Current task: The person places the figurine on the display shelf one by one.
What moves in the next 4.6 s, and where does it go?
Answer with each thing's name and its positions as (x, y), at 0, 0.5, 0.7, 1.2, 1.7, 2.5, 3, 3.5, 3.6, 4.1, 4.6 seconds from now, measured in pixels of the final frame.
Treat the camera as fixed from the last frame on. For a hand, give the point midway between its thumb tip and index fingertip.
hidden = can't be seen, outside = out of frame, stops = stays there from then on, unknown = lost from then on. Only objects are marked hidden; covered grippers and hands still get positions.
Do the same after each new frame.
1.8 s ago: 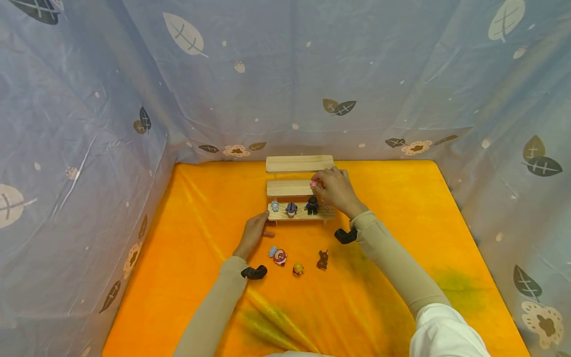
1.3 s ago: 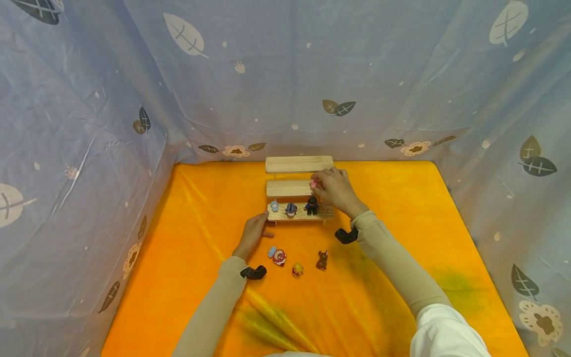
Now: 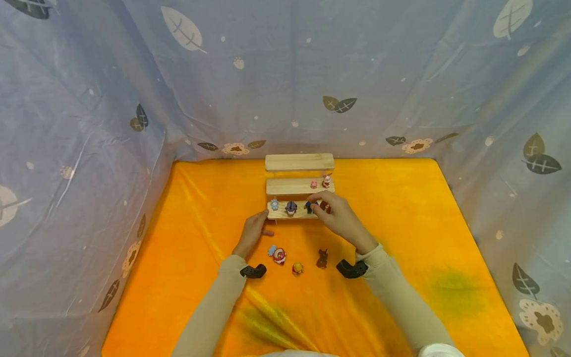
yellow bear figurine with red shirt: (297, 269) (297, 269) (297, 269) (297, 269) (297, 268) (297, 265) (297, 263) (299, 257) (305, 248) stops
right hand: (310, 204) (305, 228) (302, 236) (296, 251) (292, 265) (292, 268) (292, 265) (298, 249) (299, 248) stops

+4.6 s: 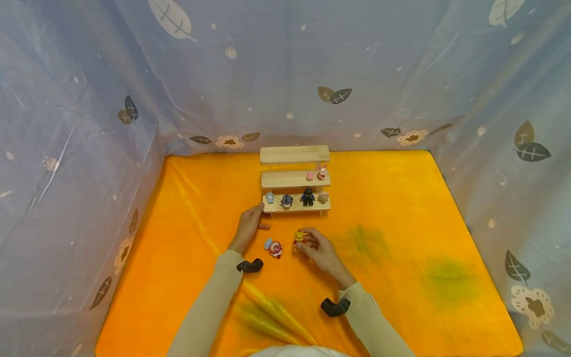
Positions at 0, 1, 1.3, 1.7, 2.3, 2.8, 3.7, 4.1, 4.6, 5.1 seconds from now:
yellow bear figurine with red shirt: (299, 238) (296, 211) (300, 199) (302, 184) (297, 176) (293, 163) (293, 159) (290, 170) stops
right hand: (299, 239) (296, 212) (300, 199) (302, 182) (300, 171) (294, 159) (294, 156) (290, 168) stops

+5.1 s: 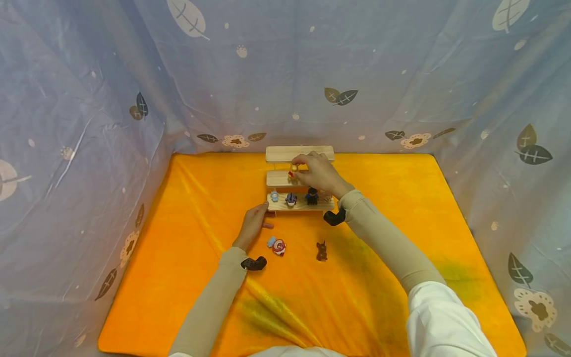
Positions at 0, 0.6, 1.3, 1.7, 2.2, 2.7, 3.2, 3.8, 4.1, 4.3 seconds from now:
right hand: (293, 170) (292, 171) (293, 170) (297, 157) (318, 165) (327, 181) (327, 191) (323, 201) (324, 213) (323, 219)

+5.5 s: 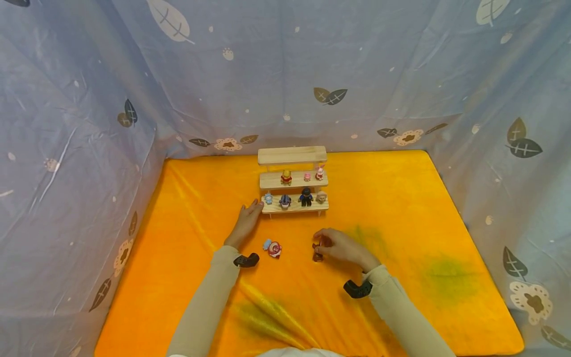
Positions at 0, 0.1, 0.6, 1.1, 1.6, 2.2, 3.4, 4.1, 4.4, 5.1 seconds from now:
brown animal figurine: (318, 251) (318, 251) (318, 250) (318, 251) (316, 253) (318, 253) (316, 239) (318, 219) (318, 209) (317, 192)
right hand: (316, 246) (316, 247) (314, 255) (317, 247) (316, 251) (317, 251) (316, 234) (318, 214) (318, 203) (315, 186)

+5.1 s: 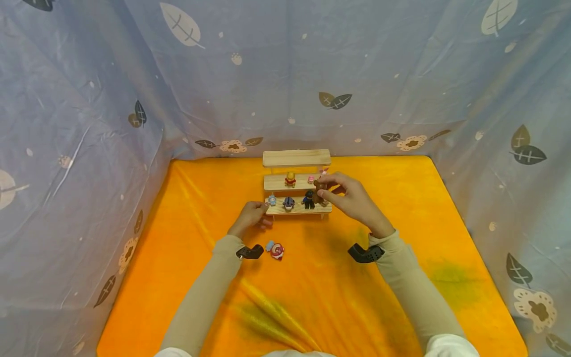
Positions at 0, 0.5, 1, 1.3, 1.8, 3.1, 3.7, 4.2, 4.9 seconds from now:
brown animal figurine: (321, 193) (318, 177) (320, 164) (320, 162) (321, 152) (320, 149) (318, 150) (317, 154) (317, 154)
right hand: (320, 187) (320, 171) (323, 156) (322, 154) (323, 147) (320, 144) (318, 149) (319, 134) (318, 132)

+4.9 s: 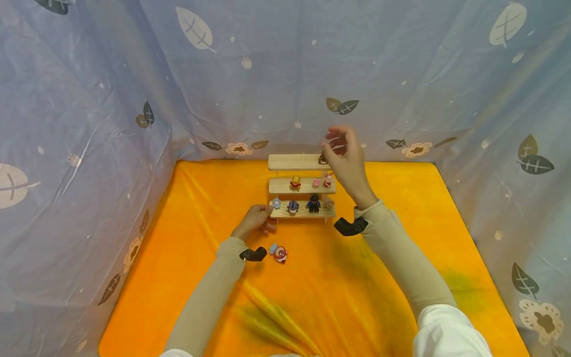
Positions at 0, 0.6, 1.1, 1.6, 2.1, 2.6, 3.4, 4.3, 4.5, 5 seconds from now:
red and white round figurine: (281, 255) (281, 255) (281, 255) (280, 257) (281, 260) (282, 259) (282, 255) (286, 250) (289, 246) (295, 236)
right hand: (326, 136) (311, 188) (287, 235) (277, 254) (276, 262) (278, 260) (278, 254) (285, 251) (286, 246) (295, 232)

